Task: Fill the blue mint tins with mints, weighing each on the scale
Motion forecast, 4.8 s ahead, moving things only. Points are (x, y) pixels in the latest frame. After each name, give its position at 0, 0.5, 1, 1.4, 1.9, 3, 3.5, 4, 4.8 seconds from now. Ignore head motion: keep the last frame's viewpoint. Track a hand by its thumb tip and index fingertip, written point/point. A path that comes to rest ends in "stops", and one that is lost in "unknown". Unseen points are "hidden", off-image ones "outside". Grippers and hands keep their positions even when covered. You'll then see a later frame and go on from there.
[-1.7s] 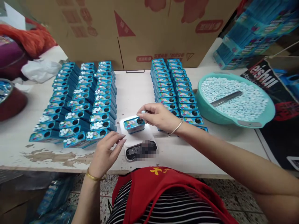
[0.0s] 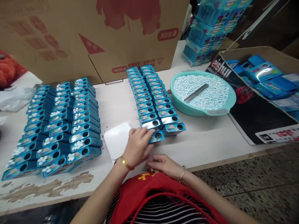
blue mint tin: (81, 156) (75, 160) (102, 146) (119, 137) (117, 138) (117, 138) (120, 140) (118, 146) (115, 138)
handful of white mints: hidden hidden (155, 168) (160, 167) (168, 181) (139, 160) (129, 154) (134, 154) (145, 156)
left hand: (153, 143)/(154, 132) (98, 155)/(90, 149) (101, 152)/(98, 152) (124, 141)/(122, 137) (165, 181)/(165, 178) (129, 155)/(127, 146) (120, 146)/(116, 136) (116, 153)/(124, 149) (118, 143)/(110, 135)
right hand: (146, 163)/(148, 167) (147, 166)/(148, 169) (147, 160)/(147, 162) (157, 161)/(155, 161) (165, 165)/(161, 170) (136, 147)/(132, 152) (129, 144)/(123, 147) (130, 145)/(124, 143) (141, 151)/(136, 149)

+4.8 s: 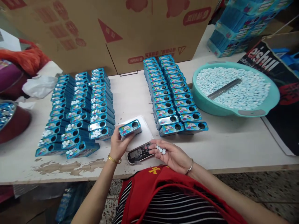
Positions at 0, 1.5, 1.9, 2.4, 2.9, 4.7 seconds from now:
blue mint tin: (130, 129) (137, 69) stops
handful of white mints: (161, 150) hidden hidden hidden (161, 147) (174, 156)
left hand: (134, 134)/(126, 125) (113, 137)/(115, 136) (115, 138)/(116, 138) (117, 139)/(118, 139) (114, 138)/(115, 138) (106, 139)/(104, 137)
right hand: (157, 144)/(152, 141) (130, 126)/(129, 126) (131, 129)/(125, 117) (131, 128)/(125, 117) (156, 149)/(155, 148) (166, 152)/(166, 158)

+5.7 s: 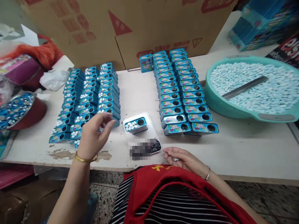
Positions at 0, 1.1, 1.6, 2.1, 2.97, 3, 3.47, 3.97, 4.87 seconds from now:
handful of white mints: (177, 160) (150, 124) hidden hidden hidden hidden hidden hidden hidden
left hand: (116, 122)/(114, 117) (126, 131)/(127, 125) (119, 134)/(121, 130) (119, 135)/(121, 131) (126, 130)/(130, 124) (126, 130)/(130, 124) (135, 125)/(137, 123) (143, 126)/(144, 123) (123, 133)/(126, 131)
right hand: (169, 152)/(165, 151) (143, 127)/(142, 129) (138, 123)/(133, 124) (133, 122)/(126, 120) (237, 106)/(244, 104) (237, 106)/(243, 105) (239, 102)/(241, 101) unknown

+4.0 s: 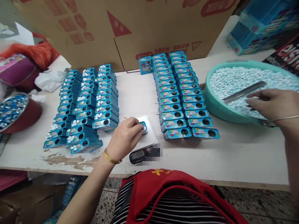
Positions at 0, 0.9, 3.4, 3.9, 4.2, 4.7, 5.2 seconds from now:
blue mint tin: (103, 125) (103, 125) (103, 123) (135, 129) stops
left hand: (143, 132)/(144, 129) (122, 140)/(125, 137) (108, 126)/(106, 124) (136, 131)/(129, 132) (141, 130)/(137, 124) (113, 136)/(111, 130) (119, 139)/(119, 133)

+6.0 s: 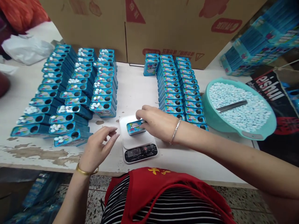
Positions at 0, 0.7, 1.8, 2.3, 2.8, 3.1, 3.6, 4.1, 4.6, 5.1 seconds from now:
left hand: (118, 136)/(118, 131) (118, 135)/(119, 128) (146, 135)/(147, 125) (116, 131)/(117, 124) (116, 134)/(117, 129) (119, 133)/(121, 129) (119, 138)/(121, 133) (118, 133)/(119, 129) (119, 134)/(120, 132) (118, 134)/(120, 132)
right hand: (143, 123)/(137, 121) (153, 115)/(148, 114) (237, 110)/(241, 110) (228, 121)/(231, 121) unknown

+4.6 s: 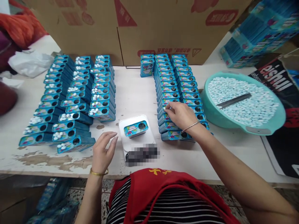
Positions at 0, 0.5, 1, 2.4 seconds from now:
left hand: (117, 138)/(119, 135) (117, 138)/(118, 136) (117, 138)/(119, 134) (140, 73)/(141, 64)
right hand: (166, 109)/(166, 111) (146, 126)/(144, 124) (163, 122)/(161, 116) (204, 119)/(198, 118)

